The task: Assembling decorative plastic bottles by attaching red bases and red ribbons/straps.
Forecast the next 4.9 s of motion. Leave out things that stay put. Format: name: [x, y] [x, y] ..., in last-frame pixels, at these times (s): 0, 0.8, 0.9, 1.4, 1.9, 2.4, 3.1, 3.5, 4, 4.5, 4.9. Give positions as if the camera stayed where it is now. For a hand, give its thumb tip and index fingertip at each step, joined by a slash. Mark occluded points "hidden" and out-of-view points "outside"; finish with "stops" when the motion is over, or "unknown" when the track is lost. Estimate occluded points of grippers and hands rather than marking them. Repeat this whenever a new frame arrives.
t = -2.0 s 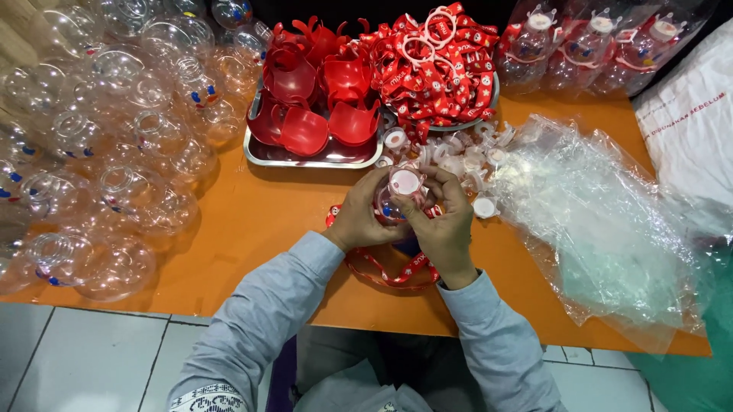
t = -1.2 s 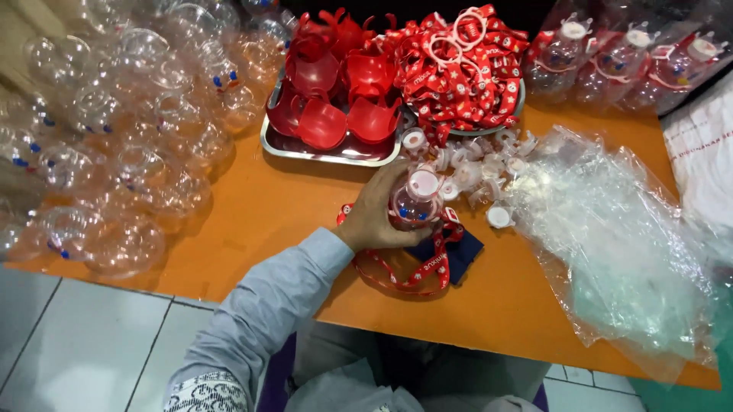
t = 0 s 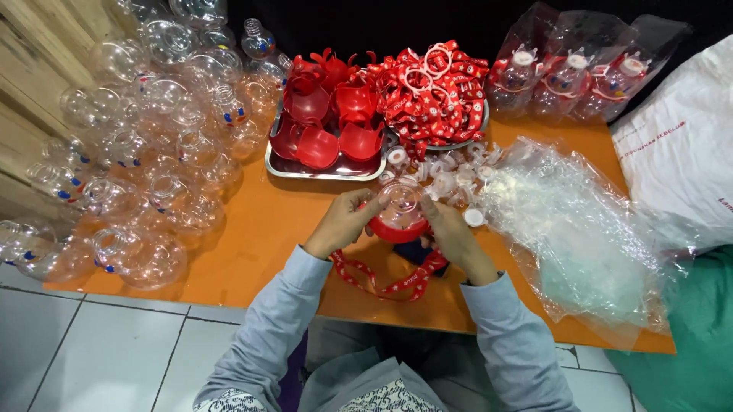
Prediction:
clear bottle with red base and red lanyard: [400, 213] [401, 203] [404, 196] [404, 196] [410, 189] stops
clear plastic bag: hidden hidden hidden hidden hidden [582, 234] [544, 224] [529, 233] [521, 241] [519, 241] [538, 218]
left hand: [387, 197]/[384, 212] [395, 240]/[386, 196] [395, 238]/[383, 190] [400, 231]/[381, 175] [379, 260]/[376, 249] [454, 292]/[451, 285] [476, 263]/[464, 230] [482, 249]/[486, 226] [466, 223]/[478, 251] [455, 206]/[472, 212] [483, 228]/[489, 231]
right hand: [427, 192]/[410, 227] [445, 205]/[428, 195] [438, 214]/[434, 190] [426, 224]/[447, 192] [530, 238]/[559, 222] [529, 221]/[559, 200] [496, 249]/[506, 220] [546, 221]/[572, 187] [568, 191]/[563, 191] [584, 185]/[574, 195] [617, 170]/[611, 159]

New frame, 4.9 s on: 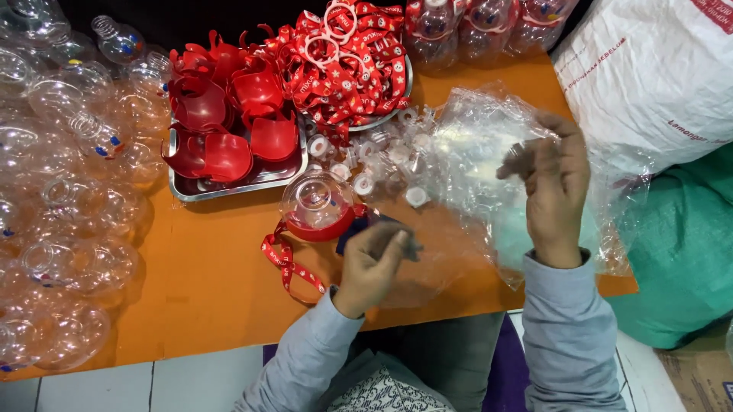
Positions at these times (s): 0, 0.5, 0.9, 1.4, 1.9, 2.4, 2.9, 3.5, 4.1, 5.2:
clear plastic bag: [464, 212] [463, 173] [477, 158] [504, 148] [499, 147] [439, 158] [399, 190] [370, 184] [308, 170] [306, 158]
left hand: [408, 233]/[416, 234] [421, 262]/[419, 232] [399, 241]/[411, 235] [399, 250]/[404, 253] [379, 261]/[390, 236] [364, 276]/[371, 237] [323, 234]/[344, 237] [288, 214]/[301, 211] [285, 196]/[289, 190] [323, 243]/[289, 188]
right hand: [538, 143]/[533, 127] [523, 156]/[517, 156] [527, 171]/[534, 168] [537, 186]/[543, 184] [527, 195]/[534, 193] [498, 226]/[511, 228] [487, 228]/[453, 217] [363, 195]/[353, 171] [337, 168]/[337, 156] [321, 251]/[316, 170]

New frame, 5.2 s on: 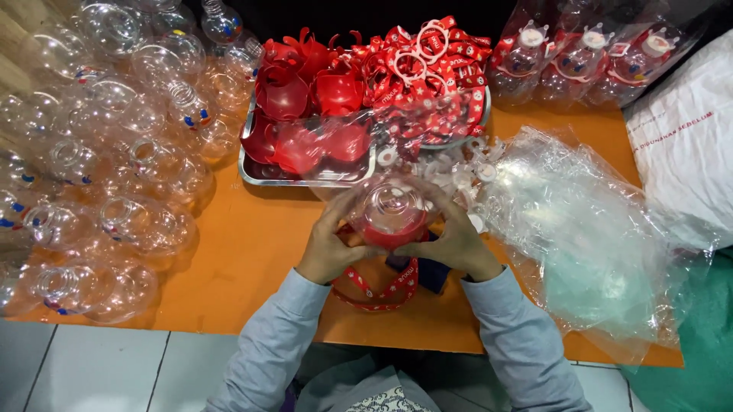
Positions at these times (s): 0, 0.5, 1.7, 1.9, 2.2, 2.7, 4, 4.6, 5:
clear plastic bag: [392, 166] [392, 185] [393, 192] [391, 191] [392, 192] [393, 194] stops
left hand: [386, 251]/[364, 191] [392, 259]/[363, 178] [352, 221]/[360, 209] [350, 220]/[361, 205] [348, 222]/[358, 208] [351, 224]/[360, 218] [361, 241]/[364, 216] [354, 227]/[358, 218] [357, 226]/[362, 220]
right hand: [390, 259]/[401, 180] [412, 255]/[424, 181] [429, 226]/[425, 221] [430, 219]/[428, 216] [432, 220]/[429, 209] [434, 207]/[429, 206] [416, 237]/[413, 204] [421, 229]/[422, 216] [413, 219]/[415, 222]

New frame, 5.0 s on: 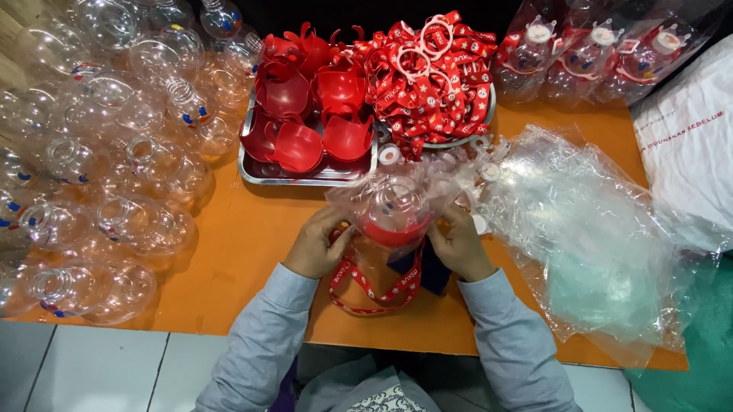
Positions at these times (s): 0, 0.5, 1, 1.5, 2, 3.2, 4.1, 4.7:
clear bottle with red base and red lanyard: [392, 213] [392, 213] [392, 213] [392, 213] [392, 214] [384, 229] [377, 221] [379, 230]
clear plastic bag: [394, 199] [393, 207] [395, 210] [396, 210] [391, 209] [384, 236] [381, 218] [379, 230]
left hand: [358, 226]/[363, 220] [353, 234]/[352, 230] [357, 239]/[355, 203] [353, 226]/[354, 209] [380, 237]/[374, 197] [366, 246]/[353, 199] [333, 209]/[347, 191] [340, 205]/[345, 185]
right hand: [415, 219]/[417, 222] [420, 232]/[421, 231] [440, 220]/[440, 197] [431, 229]/[441, 211] [386, 253]/[416, 182] [431, 219]/[414, 203] [447, 204]/[434, 197] [389, 277]/[405, 262]

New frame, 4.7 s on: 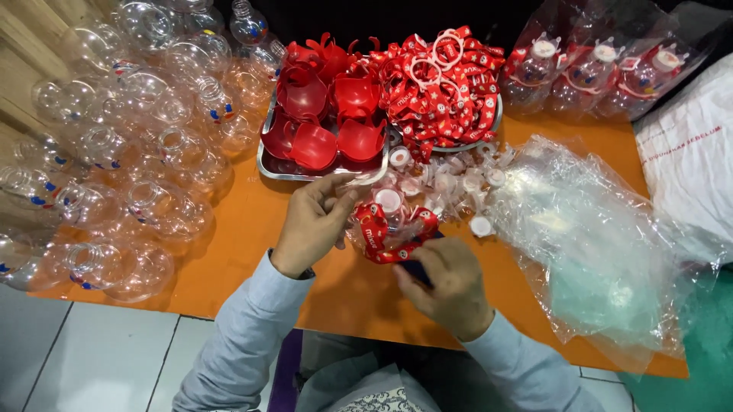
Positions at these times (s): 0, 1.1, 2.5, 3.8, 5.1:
clear bottle with red base and red lanyard: [386, 220] [386, 216] [382, 213] [385, 214] [370, 216]
clear plastic bag: [386, 220] [385, 229] [381, 222] [384, 224] [362, 225]
left hand: [350, 195]/[355, 179] [387, 183]/[383, 139] [361, 145]/[391, 109] [372, 113]/[396, 95] [399, 105]/[434, 75]
right hand: [394, 265]/[410, 251] [399, 191]/[375, 167] [421, 178]/[422, 175] [427, 186]/[428, 180] [372, 235]/[378, 206]

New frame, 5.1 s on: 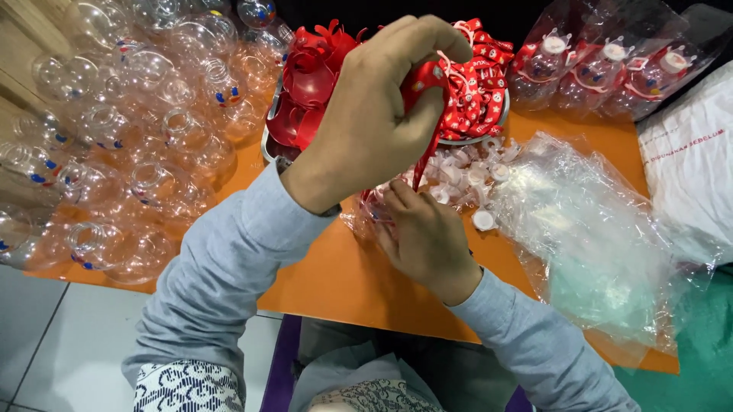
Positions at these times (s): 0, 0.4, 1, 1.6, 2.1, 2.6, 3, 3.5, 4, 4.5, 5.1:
clear bottle with red base and red lanyard: [381, 206] [387, 215] [387, 209] [387, 214] [384, 219] [409, 219] [411, 218] [394, 221] [401, 220] [394, 222] [390, 220]
clear plastic bag: [369, 216] [372, 222] [386, 217] [385, 224] [382, 229] [409, 228] [408, 230] [392, 229] [398, 228] [392, 228] [386, 226]
left hand: [422, 93]/[462, 63] [430, 103]/[468, 76] [373, 127]/[418, 86] [422, 105]/[440, 88] [434, 130]/[463, 84] [411, 196]/[399, 170] [405, 185]/[402, 178] [408, 187]/[408, 176] [406, 183]/[418, 152] [404, 185]/[408, 163] [405, 188]/[403, 165]
right hand: [379, 227]/[386, 197] [379, 224]/[386, 203] [439, 189]/[437, 150] [427, 176]/[445, 147] [412, 156]/[420, 167] [424, 141]/[398, 138] [424, 145]/[399, 140] [437, 171]/[422, 148] [426, 177]/[427, 168] [422, 190]/[421, 157] [413, 200]/[414, 164]

